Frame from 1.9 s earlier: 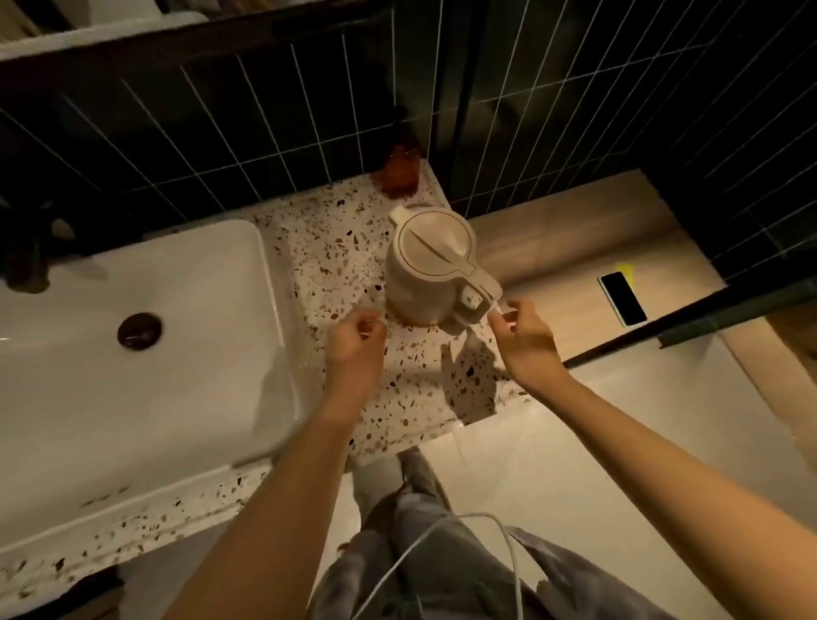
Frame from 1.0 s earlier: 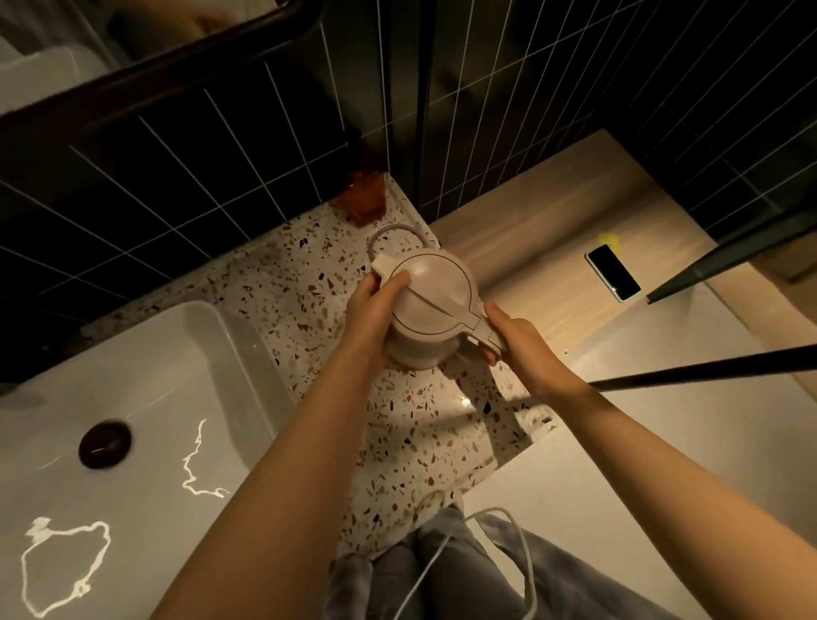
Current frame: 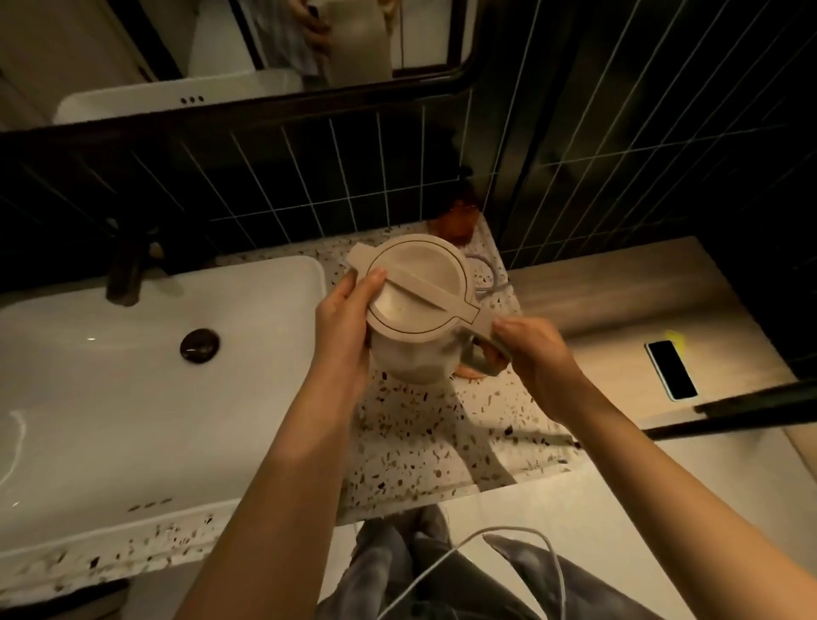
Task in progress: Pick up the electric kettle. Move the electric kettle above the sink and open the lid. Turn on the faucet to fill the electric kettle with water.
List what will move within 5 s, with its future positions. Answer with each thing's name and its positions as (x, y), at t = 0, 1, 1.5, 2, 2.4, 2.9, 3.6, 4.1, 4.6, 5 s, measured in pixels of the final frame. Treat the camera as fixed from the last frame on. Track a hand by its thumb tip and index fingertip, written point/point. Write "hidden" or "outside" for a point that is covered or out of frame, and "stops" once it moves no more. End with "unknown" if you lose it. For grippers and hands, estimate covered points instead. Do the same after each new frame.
beige electric kettle: (417, 307) (15, 436) outside (1, 418) (31, 403) (88, 379) (124, 356) (127, 337) (145, 337) (149, 334)
left hand: (384, 273)/(381, 264) outside/(4, 376) outside outside (29, 346)/outside (21, 335)/outside (89, 307)/(112, 315) (92, 306)/(106, 308) (87, 311)/(92, 307) (125, 243)/(121, 203)
right hand: (489, 320)/(492, 359) (75, 422)/(136, 455) (56, 410)/(72, 449) (78, 391)/(112, 433) (112, 354)/(142, 417) (190, 327)/(185, 377) (196, 314)/(177, 327) (206, 310)/(191, 334) (218, 315)/(206, 336) (219, 310)/(210, 330)

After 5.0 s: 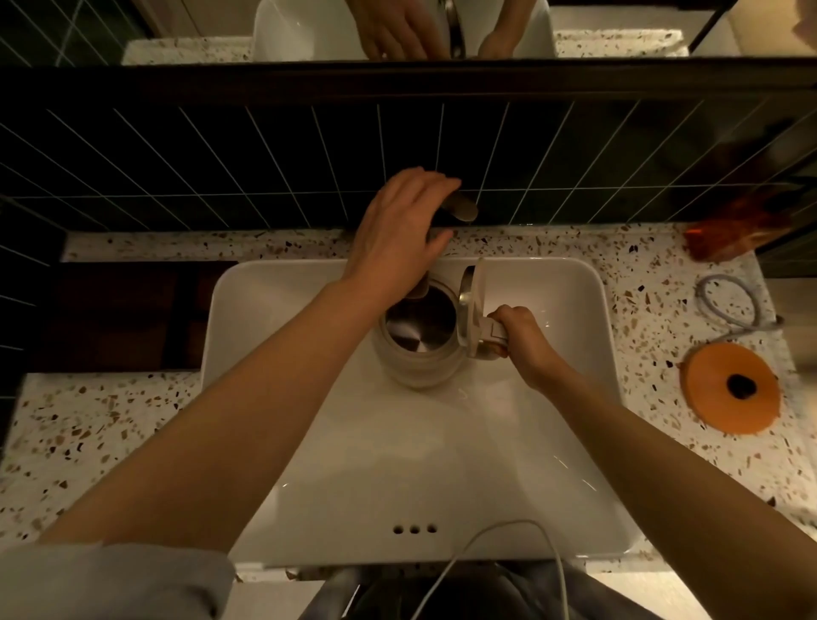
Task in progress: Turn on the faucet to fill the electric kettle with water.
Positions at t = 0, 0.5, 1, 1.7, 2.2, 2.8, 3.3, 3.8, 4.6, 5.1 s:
left hand: (448, 230)/(452, 177) (460, 209)/(461, 163) (445, 200)/(439, 150) (370, 288)/(387, 292) (370, 284)/(390, 294) (371, 283)/(388, 292) (372, 281)/(390, 293) (373, 278)/(390, 291) (370, 272)/(382, 281) (372, 273)/(384, 282)
right hand: (494, 315)/(494, 342) (494, 311)/(485, 342) (493, 312)/(486, 342) (491, 312)/(482, 341) (492, 315)/(491, 341) (493, 311)/(487, 339) (492, 313)/(490, 340) (492, 314)/(493, 341) (482, 311)/(460, 328) (483, 322)/(464, 336)

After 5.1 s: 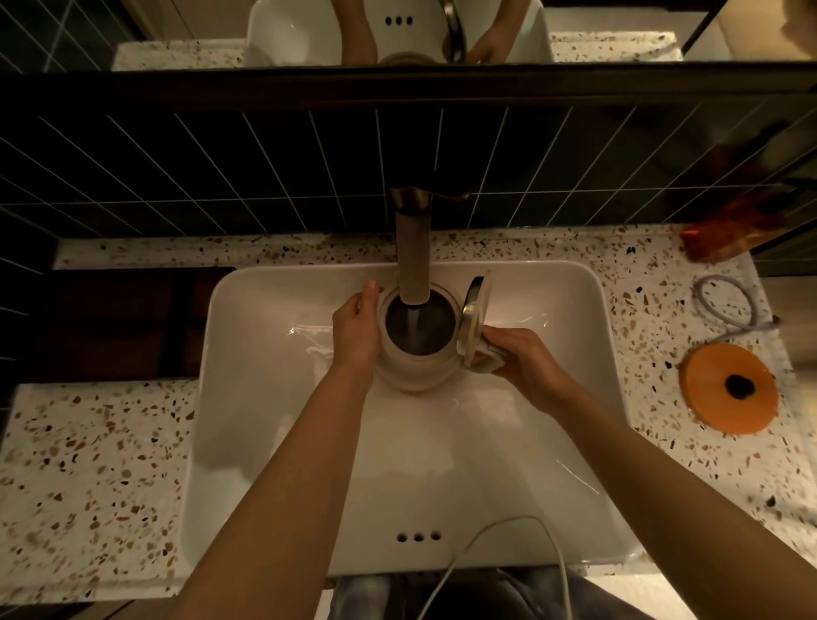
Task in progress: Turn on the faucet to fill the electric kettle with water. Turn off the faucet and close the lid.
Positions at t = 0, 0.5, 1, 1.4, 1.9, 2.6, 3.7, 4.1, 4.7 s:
beige electric kettle: (420, 335) (417, 336) (417, 336) (419, 335) (424, 337) (421, 336) (448, 399) (458, 423) (456, 438)
left hand: (372, 279)/(383, 287) (367, 281)/(383, 290) (364, 281)/(385, 290) (404, 219)/(393, 179) (471, 251)/(475, 206) (359, 293)/(384, 294) (384, 368)/(407, 367) (402, 392)/(416, 386) (556, 437)/(531, 378)
right hand: (484, 327)/(465, 341) (478, 335)/(463, 349) (478, 333)/(462, 344) (479, 331)/(463, 342) (484, 328)/(466, 341) (485, 328)/(466, 337) (520, 391)/(512, 416) (527, 423)/(522, 447) (528, 422)/(515, 450)

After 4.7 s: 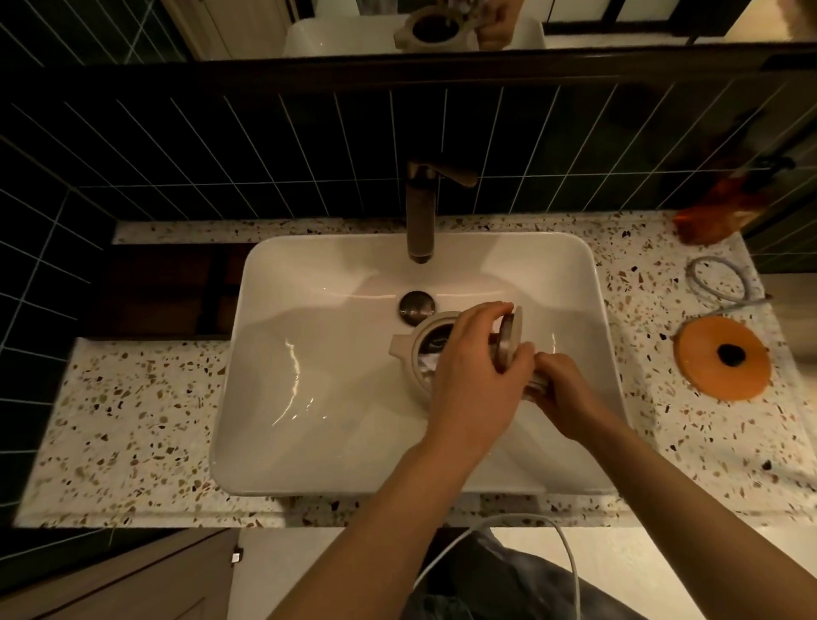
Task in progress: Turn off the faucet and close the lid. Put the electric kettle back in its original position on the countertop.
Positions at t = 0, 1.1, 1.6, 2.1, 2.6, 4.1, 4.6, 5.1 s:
beige electric kettle: (453, 362) (451, 358) (453, 340) (537, 294) outside outside outside outside
left hand: (535, 340)/(515, 296) (438, 346)/(401, 326) (432, 330)/(427, 313) (511, 253)/(510, 242) (792, 316)/(729, 278) (814, 319)/(785, 301) (809, 326)/(777, 307) outside/(779, 305)
right hand: (520, 361)/(507, 380) (516, 358)/(518, 368) (526, 350)/(536, 378) (641, 345)/(619, 379) outside outside outside outside

